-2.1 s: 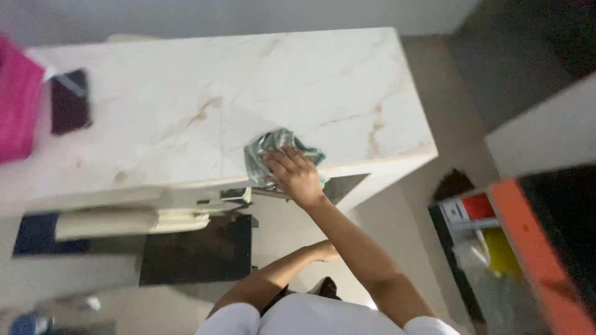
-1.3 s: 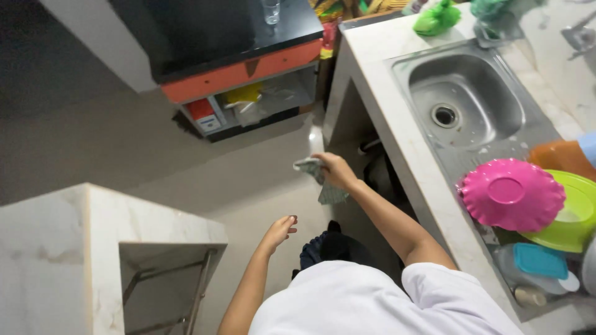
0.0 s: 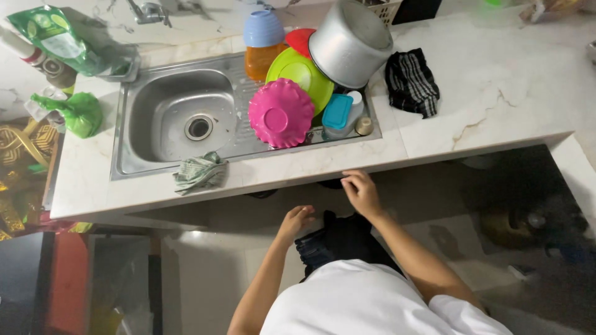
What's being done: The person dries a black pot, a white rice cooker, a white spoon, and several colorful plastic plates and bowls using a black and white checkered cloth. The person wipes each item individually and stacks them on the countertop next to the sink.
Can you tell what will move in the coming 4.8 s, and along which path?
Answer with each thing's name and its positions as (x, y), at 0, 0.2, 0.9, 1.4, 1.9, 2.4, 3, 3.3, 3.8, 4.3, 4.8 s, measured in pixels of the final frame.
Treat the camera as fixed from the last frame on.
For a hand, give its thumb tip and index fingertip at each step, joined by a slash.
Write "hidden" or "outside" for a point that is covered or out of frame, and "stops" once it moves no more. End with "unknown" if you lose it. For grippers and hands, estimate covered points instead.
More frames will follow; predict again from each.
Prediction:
black and white checkered cloth: (412, 83) (412, 83) (400, 88) (400, 84) (409, 79) (409, 77) (387, 42) (390, 43) outside outside outside
silver pot with black interior: (350, 44) (350, 44) (350, 44) (350, 44) (350, 44) (352, 47) (343, 56) (350, 52) (401, 25) (414, 22) (415, 15)
left hand: (305, 209)/(311, 208) (314, 203)/(320, 201) (324, 121)/(325, 117) (331, 102)/(331, 97) (329, 99)/(321, 94) (320, 81)/(306, 78) (307, 78)/(293, 84) (320, 67)/(305, 72) (367, 40)/(373, 48) (395, 34)/(393, 52) (383, 33)/(385, 52)
right hand: (344, 181)/(346, 179) (390, 159)/(387, 161) (382, 105)/(391, 77) (392, 88)/(394, 78) (407, 75)/(408, 76) (409, 71)/(406, 71) (383, 38)/(374, 39) (379, 45)/(372, 41) (454, 2)/outside outside outside

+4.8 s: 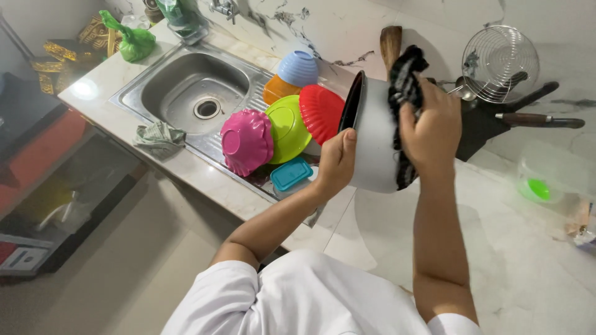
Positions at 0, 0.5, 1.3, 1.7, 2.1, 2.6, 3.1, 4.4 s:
black and white checkered cloth: (406, 107) (423, 152) (476, 140) (380, 141) (475, 120) (374, 151) (475, 134) (453, 194)
silver pot with black interior: (377, 133) (371, 117) (391, 157) (404, 167) (389, 144) (389, 116) (392, 170) (417, 207)
left hand: (350, 131)/(349, 150) (299, 115)/(315, 120) (324, 144)/(316, 159) (350, 157)/(347, 158) (329, 126)/(330, 149) (316, 113)/(339, 117) (310, 138)/(321, 144) (361, 209)/(361, 172)
right hand: (399, 112)/(412, 77) (414, 172)/(427, 156) (468, 151)/(464, 135) (355, 170)/(383, 139) (457, 135)/(459, 121) (366, 180)/(379, 162) (469, 161)/(456, 153) (469, 192)/(476, 194)

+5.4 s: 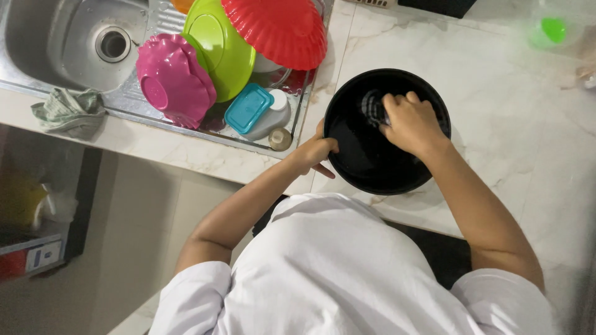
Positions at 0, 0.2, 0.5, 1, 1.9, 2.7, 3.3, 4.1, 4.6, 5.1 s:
black and white checkered cloth: (376, 109) (364, 123) (366, 131) (361, 153) (364, 152) (376, 151) (369, 122) (409, 128) (358, 173) (396, 163)
left hand: (336, 149)/(331, 113) (334, 144)/(328, 115) (338, 110)/(328, 83) (334, 113)/(345, 85) (341, 112)/(350, 84) (341, 107)/(348, 80) (339, 109)/(346, 79) (337, 104)/(349, 79) (338, 97)/(348, 75) (340, 90)/(348, 71)
right hand: (382, 130)/(388, 104) (373, 140)/(368, 115) (364, 129)/(359, 109) (368, 152)/(368, 148) (361, 152)/(365, 147) (374, 176)/(372, 172) (355, 130)/(356, 132) (384, 134)/(385, 128) (341, 154)/(338, 154) (387, 148)/(389, 145)

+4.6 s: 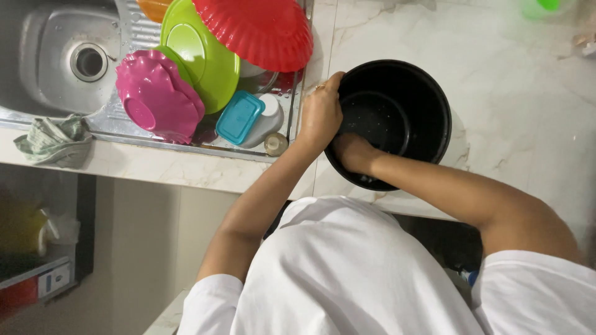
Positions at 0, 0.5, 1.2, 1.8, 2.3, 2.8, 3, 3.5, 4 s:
black and white checkered cloth: (361, 167) (399, 153) (379, 196) (527, 221) (371, 264) outside outside outside outside
silver pot with black interior: (387, 125) (387, 119) (379, 145) (425, 200) (442, 278) outside outside outside hidden
left hand: (333, 96)/(341, 72) (334, 89)/(340, 68) (320, 150)/(326, 102) (340, 191)/(382, 133) (367, 246)/(403, 215) outside/(540, 324) outside outside unknown
right hand: (342, 151)/(339, 151) (388, 139)/(390, 135) (387, 191)/(375, 180) (471, 211)/(474, 198) (372, 279)/(388, 260) outside outside outside outside

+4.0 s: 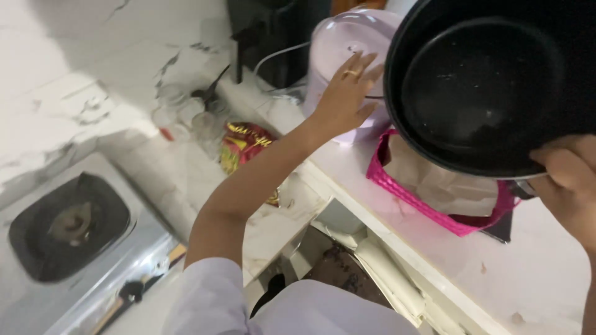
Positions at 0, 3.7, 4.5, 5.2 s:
black and white checkered cloth: (523, 189) (468, 163) (414, 178) outside
silver pot with black interior: (494, 79) (405, 47) hidden hidden
lilac rice cooker lid: (354, 48) outside outside outside
left hand: (379, 102)/(381, 60) (433, 10)/outside (382, 129)/(382, 114) outside
right hand: (527, 170)/(541, 162) (425, 129)/(429, 106) (394, 153)/(386, 143) outside

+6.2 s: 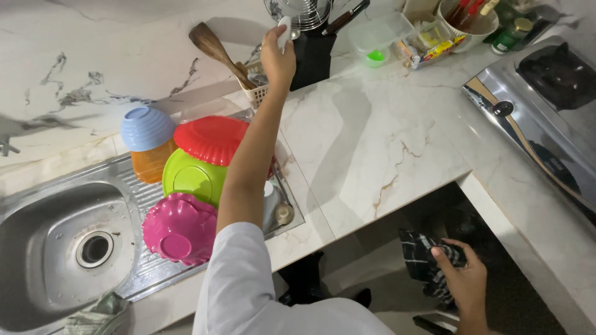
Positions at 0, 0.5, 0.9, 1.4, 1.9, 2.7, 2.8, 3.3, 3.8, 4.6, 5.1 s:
black and white checkered cloth: (430, 262) (435, 181) (461, 264) (453, 285) outside outside outside outside outside outside hidden
white rice spoon: (284, 33) (428, 252) (496, 242) outside outside outside hidden outside hidden hidden hidden
left hand: (288, 41)/(283, 26) (422, 203)/(428, 201) (452, 179)/(462, 169) (536, 220)/(546, 203) outside outside outside unknown
right hand: (435, 248)/(442, 243) (428, 195)/(452, 177) (487, 250)/(481, 241) (475, 260)/(472, 237) outside outside outside outside outside outside unknown

